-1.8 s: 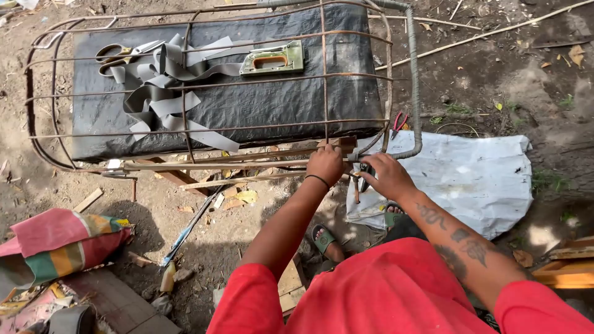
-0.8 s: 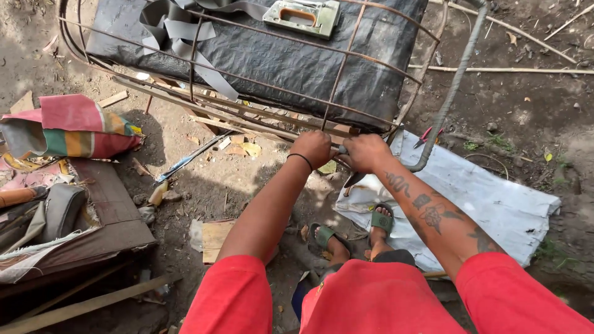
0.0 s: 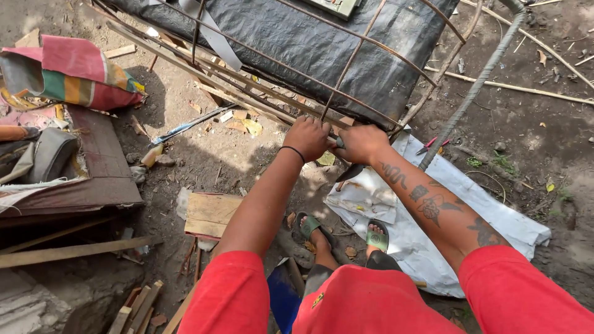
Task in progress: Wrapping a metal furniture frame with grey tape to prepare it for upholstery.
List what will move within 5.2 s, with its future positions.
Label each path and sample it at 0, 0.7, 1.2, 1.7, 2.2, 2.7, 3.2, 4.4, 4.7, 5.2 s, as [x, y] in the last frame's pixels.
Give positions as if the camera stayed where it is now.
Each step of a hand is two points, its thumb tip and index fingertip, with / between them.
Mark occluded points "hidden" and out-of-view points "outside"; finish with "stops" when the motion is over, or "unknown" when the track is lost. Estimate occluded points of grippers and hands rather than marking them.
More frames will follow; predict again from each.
long thin rattan stick: [218, 85] [212, 96] [217, 93] [204, 126] [219, 225] [259, 267] [180, 206] [335, 151] [256, 236] [238, 126]
left hand: [334, 146]/[322, 132] [337, 144]/[320, 136] [334, 142]/[316, 137] [336, 146]/[322, 142] [338, 145]/[321, 151] [340, 155]/[326, 161] [337, 152]/[325, 147] [340, 153]/[344, 164] [332, 168]/[319, 149] [328, 145]/[319, 123]

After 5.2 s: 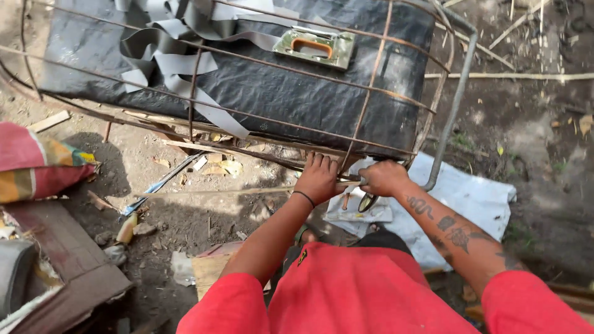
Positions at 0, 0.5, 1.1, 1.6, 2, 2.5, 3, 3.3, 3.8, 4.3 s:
long thin rattan stick: [251, 191] [245, 175] [301, 192] [289, 191] [287, 201] [276, 181] [299, 185] [309, 181] [315, 184] [302, 184]
grey tape strip: [366, 201] [366, 201] [366, 201] [366, 201] [362, 200] [358, 197] [354, 195] [356, 184] [355, 173] [351, 190]
left hand: [345, 185]/[331, 168] [337, 190]/[329, 178] [348, 189]/[327, 188] [351, 175]/[330, 183] [355, 197]/[335, 187] [315, 190]/[319, 182] [338, 193]/[334, 183] [344, 195]/[346, 191] [345, 194]/[354, 183] [339, 192]/[356, 183]
right hand: [363, 188]/[364, 178] [362, 189]/[365, 178] [365, 191]/[365, 179] [353, 176]/[344, 186] [353, 179]/[346, 191] [335, 176]/[338, 189] [348, 197]/[355, 191] [350, 177]/[357, 170] [348, 172]/[349, 172] [367, 160]/[362, 169]

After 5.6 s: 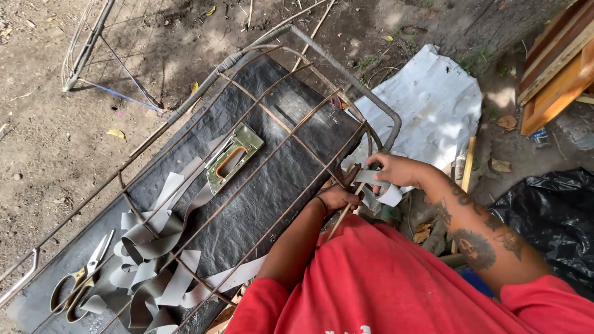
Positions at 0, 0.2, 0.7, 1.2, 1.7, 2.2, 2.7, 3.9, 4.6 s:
grey tape strip: [379, 184] [374, 191] [377, 189] [356, 180] [361, 179] [365, 177] [373, 207] [370, 194] [359, 181]
left hand: [362, 202]/[359, 165] [360, 204]/[361, 173] [360, 202]/[366, 172] [359, 202]/[357, 198] [368, 201]/[366, 193] [366, 201]/[361, 189] [364, 201]/[358, 202] [358, 205]/[357, 193] [360, 178]/[347, 187]
right hand: [375, 177]/[367, 165] [373, 189]/[372, 186] [389, 193]/[388, 206] [344, 187]/[351, 190] [368, 189]/[375, 194] [370, 155]/[368, 175] [366, 203]/[378, 215] [380, 196]/[387, 217] [353, 206]/[360, 213]

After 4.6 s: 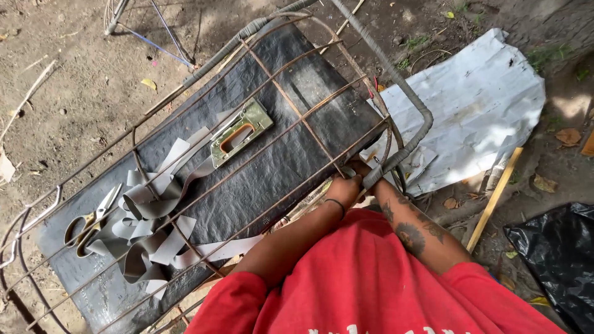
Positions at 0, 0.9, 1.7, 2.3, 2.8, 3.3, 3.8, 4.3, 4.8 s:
long thin rattan stick: hidden [341, 218] [350, 205] [349, 203] [349, 201] [352, 200] [334, 217] [334, 219] [337, 221]
grey tape strip: [371, 178] [378, 198] [372, 191] [364, 195] [363, 192] [366, 190] [368, 183] [364, 197] [356, 193]
left hand: [369, 178]/[355, 183] [363, 203]/[364, 187] [358, 190]/[357, 191] [358, 208]/[359, 188] [352, 209]/[339, 205] [359, 207]/[345, 207] [359, 204]/[358, 200] [361, 202]/[360, 193] [361, 201]/[361, 193]
right hand: [360, 202]/[365, 211] [393, 208]/[399, 227] [366, 197]/[369, 205] [362, 189]/[365, 201] [366, 198]/[372, 208] [366, 199]/[368, 210] [355, 173]/[349, 175] [352, 169]/[362, 176] [362, 180]/[371, 188]

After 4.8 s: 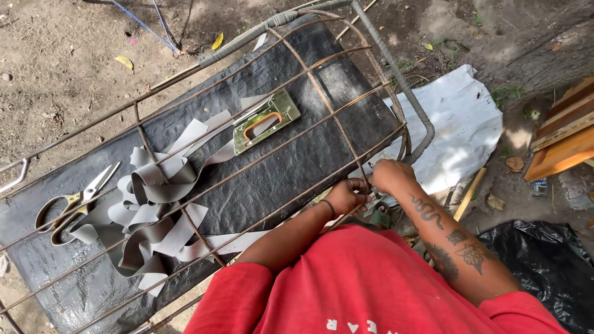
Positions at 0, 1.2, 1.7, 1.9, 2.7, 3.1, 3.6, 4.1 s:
long thin rattan stick: [345, 218] [353, 218] [346, 218] [340, 223] stops
grey tape strip: [371, 190] hidden [383, 182] [383, 182] [383, 182] [383, 182] [383, 182] hidden
long grey tape strip: [215, 125] [205, 143] [377, 233] [389, 229] [429, 272] [393, 299] [432, 246] [378, 180]
metal staple gun: [265, 122] [273, 157] [270, 145] stops
right hand: [377, 179]/[383, 187] [240, 124]/[246, 126] [388, 250]/[387, 230] [383, 256]/[372, 240] [458, 306]/[432, 323] [400, 320]/[350, 285] [438, 254]/[412, 242] [372, 172]/[380, 170]

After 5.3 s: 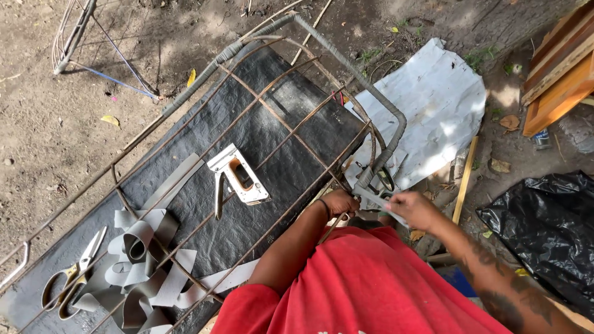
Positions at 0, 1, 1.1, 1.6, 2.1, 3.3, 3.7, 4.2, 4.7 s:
long thin rattan stick: [332, 227] [331, 226] [329, 227] [332, 226] [328, 229] [337, 215] [332, 224] [328, 227] [325, 229]
long grey tape strip: [381, 204] [360, 187] [359, 190] [399, 212] [376, 195] [360, 188] [353, 185] [375, 204] [364, 203]
left hand: [359, 211]/[357, 210] [356, 199]/[353, 197] [355, 205]/[353, 202] [353, 206]/[353, 188] [354, 205]/[357, 196] [352, 184]/[349, 200] [354, 210]/[350, 201] [352, 209]/[352, 188] [352, 207]/[352, 196]
right hand: [390, 208]/[389, 211] [356, 176]/[354, 174] [345, 172]/[353, 179] [461, 233]/[437, 259] [383, 181]/[378, 175] [359, 201]/[365, 206] [343, 170]/[346, 168] [455, 270]/[466, 280] [361, 199]/[366, 212]

